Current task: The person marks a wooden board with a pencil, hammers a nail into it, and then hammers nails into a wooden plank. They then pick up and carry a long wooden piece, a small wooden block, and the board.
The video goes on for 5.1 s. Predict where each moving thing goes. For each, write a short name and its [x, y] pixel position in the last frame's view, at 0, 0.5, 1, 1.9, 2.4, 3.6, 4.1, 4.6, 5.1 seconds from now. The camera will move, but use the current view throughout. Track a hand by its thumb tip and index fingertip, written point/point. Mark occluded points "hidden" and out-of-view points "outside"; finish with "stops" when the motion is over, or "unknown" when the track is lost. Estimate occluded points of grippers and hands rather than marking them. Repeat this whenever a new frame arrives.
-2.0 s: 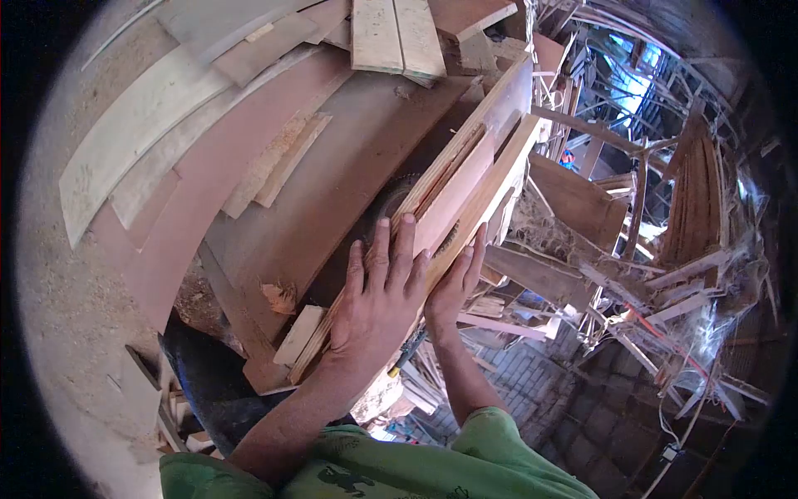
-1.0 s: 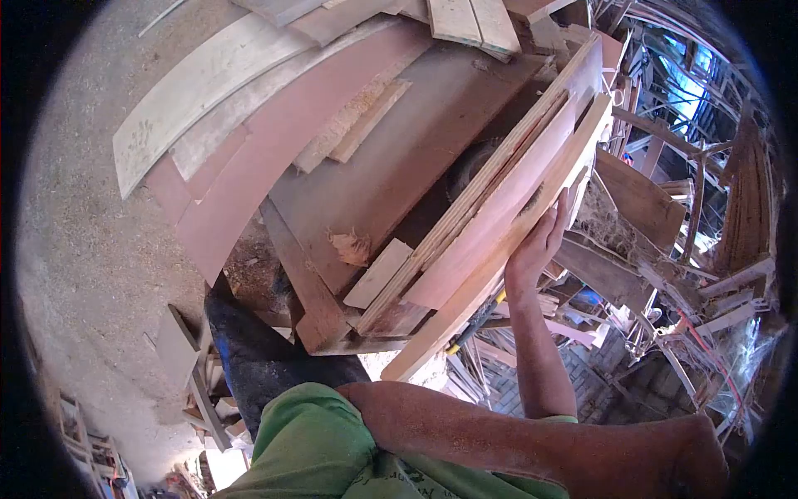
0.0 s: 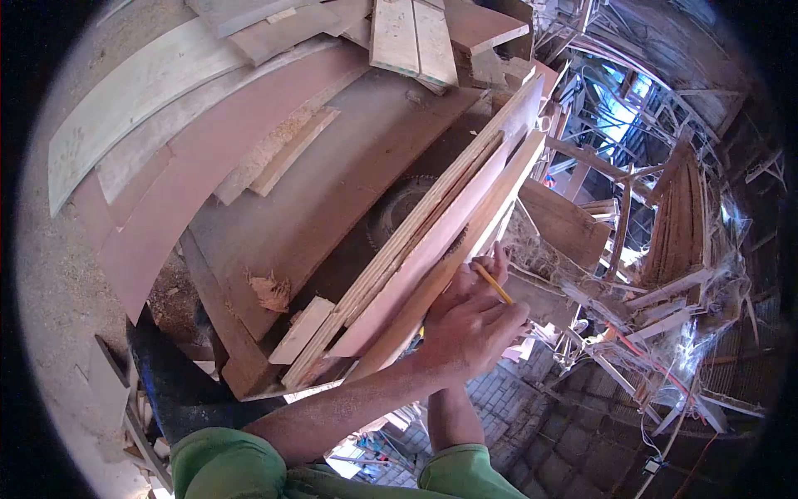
yellow pencil: [494, 284] [505, 297] [518, 292] [486, 274] [483, 274] [513, 351] [464, 344] [479, 289] [475, 284]
long pale wooden strip: [469, 240] [479, 228] [475, 235] [483, 235] [483, 236] [484, 230] [503, 254] [509, 256] [514, 253]
left hand: [520, 331]/[518, 314] [456, 318]/[470, 278] [444, 317]/[443, 285] [445, 319]/[441, 295] [445, 322]/[441, 303] [440, 308]/[442, 272] [442, 322]/[473, 301] [443, 312]/[453, 304] [445, 312]/[455, 304]
right hand: [485, 263]/[490, 252] [481, 270]/[486, 265] [504, 273]/[498, 267] [473, 266]/[473, 257] [470, 264]/[471, 254] [507, 335]/[501, 327] [464, 343]/[459, 332] [484, 289]/[477, 282] [479, 285]/[474, 276]

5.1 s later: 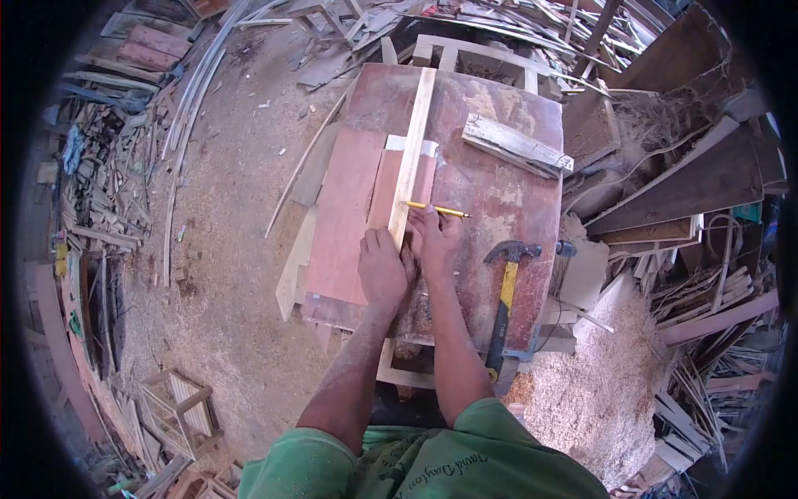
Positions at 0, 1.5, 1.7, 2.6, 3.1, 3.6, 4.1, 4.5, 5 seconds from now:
yellow pencil: [436, 210] [436, 201] [431, 228] [650, 494] hidden hidden hidden hidden hidden
long pale wooden strip: [410, 160] [414, 159] [411, 158] [393, 204] [465, 227] [463, 182] stops
left hand: [403, 249]/[387, 236] [403, 250]/[387, 236] [403, 250]/[387, 237] [399, 346]/[392, 347] [492, 346]/[474, 343] [441, 321]/[435, 311] [439, 340]/[440, 330] [442, 322]/[446, 312] [411, 315]/[421, 294]
right hand: [430, 207]/[427, 205] [429, 200]/[427, 202] [429, 225]/[426, 226] outside/[674, 471] unknown

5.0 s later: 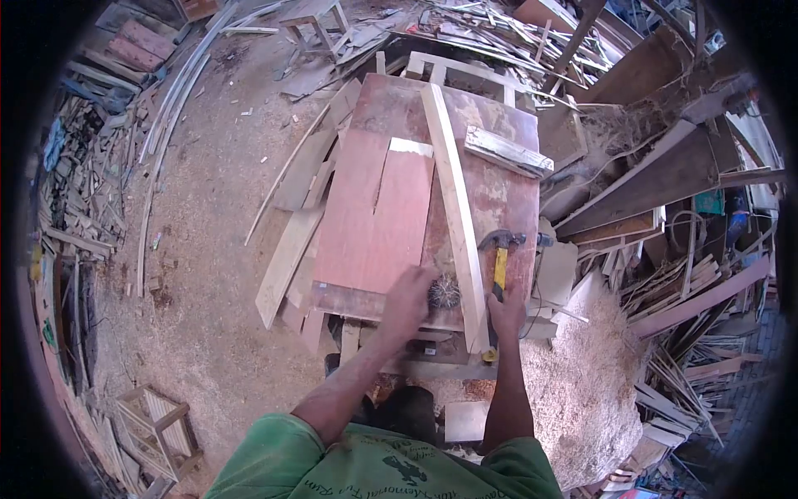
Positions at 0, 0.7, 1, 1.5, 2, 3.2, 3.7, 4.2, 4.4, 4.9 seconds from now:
claw hammer with yellow and black handle: [499, 283] [495, 227] [408, 188] [406, 165] [418, 164] [406, 163] [404, 165] [400, 168] [400, 169] [429, 207]
left hand: [424, 292]/[433, 271] [373, 144]/[371, 140] [375, 144]/[373, 141] [373, 147]/[372, 139] [360, 144]/[359, 130] [361, 147]/[357, 129] [360, 144]/[356, 129] [358, 142]/[355, 131] stops
right hand: [491, 295]/[507, 291] [479, 245]/[493, 228] [406, 201]/[415, 169] [404, 178]/[411, 145] [412, 173]/[421, 144] [402, 174]/[413, 144] [405, 178]/[408, 147] [403, 184]/[407, 156] [400, 186]/[403, 157] [423, 216]/[436, 189]

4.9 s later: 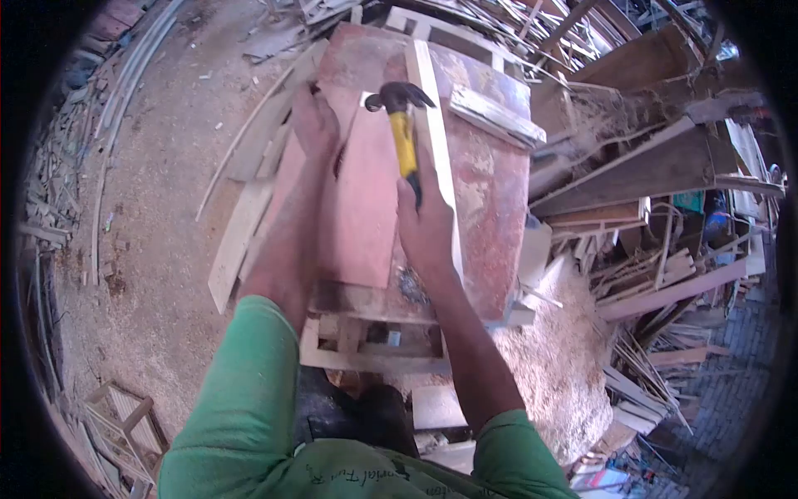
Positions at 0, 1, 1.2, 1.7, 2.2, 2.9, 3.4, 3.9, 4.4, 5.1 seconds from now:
claw hammer with yellow and black handle: [409, 175] [499, 337] [500, 344] [398, 205] [396, 201] [422, 237] [402, 164] [422, 221] [419, 296] [409, 312]
left hand: [318, 98]/[312, 85] [400, 296]/[399, 288] [403, 302]/[404, 290] [367, 293]/[366, 283] [323, 211]/[321, 201] [373, 126]/[370, 118] [371, 125]/[370, 117] [296, 161]/[272, 145] [310, 196]/[272, 180] [308, 196]/[272, 180]
right hand: [403, 186]/[421, 152] [486, 342]/[499, 337] [486, 351]/[497, 339] [406, 230]/[404, 192] [397, 231]/[398, 188] [418, 258]/[438, 209] [400, 182]/[412, 143] [420, 236]/[436, 195] [419, 298]/[440, 270] [409, 319]/[423, 290]

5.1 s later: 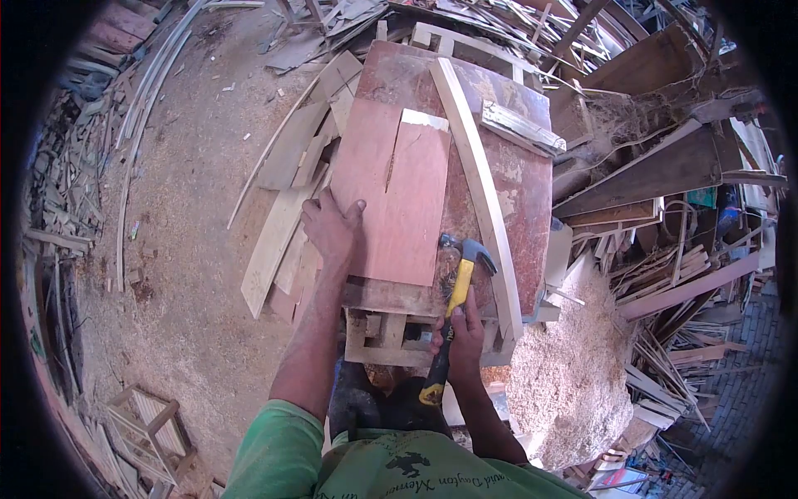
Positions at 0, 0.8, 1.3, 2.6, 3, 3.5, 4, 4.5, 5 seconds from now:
claw hammer with yellow and black handle: [455, 307] [466, 282] [488, 183] [446, 184] [442, 176] [466, 174] [492, 280] [530, 311] [525, 284]
left hand: [360, 205]/[325, 190] [392, 206]/[347, 181] [403, 207]/[348, 179] [405, 208]/[351, 178] [404, 199]/[349, 170] [402, 204]/[348, 177] [397, 208]/[351, 184] [417, 264]/[384, 243] [386, 218]/[347, 212]
right hand: [457, 312]/[467, 287] [460, 296]/[482, 261] [477, 202]/[500, 160] [451, 195]/[463, 164] [446, 185]/[449, 155] [462, 184]/[477, 148] [494, 300]/[502, 267] [535, 321]/[546, 297] [568, 256]/[566, 261]

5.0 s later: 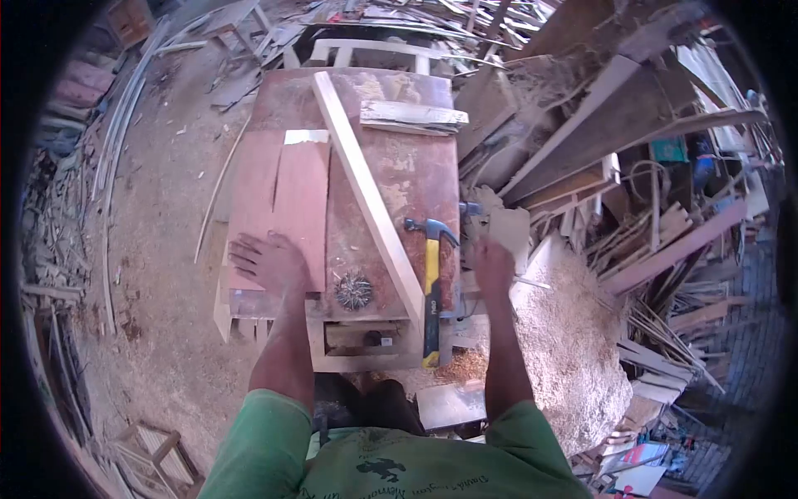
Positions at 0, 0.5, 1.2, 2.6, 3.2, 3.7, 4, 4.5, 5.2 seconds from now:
right hand: [477, 240]/[480, 245] [448, 216]/[451, 210] [452, 210]/[454, 206] unknown

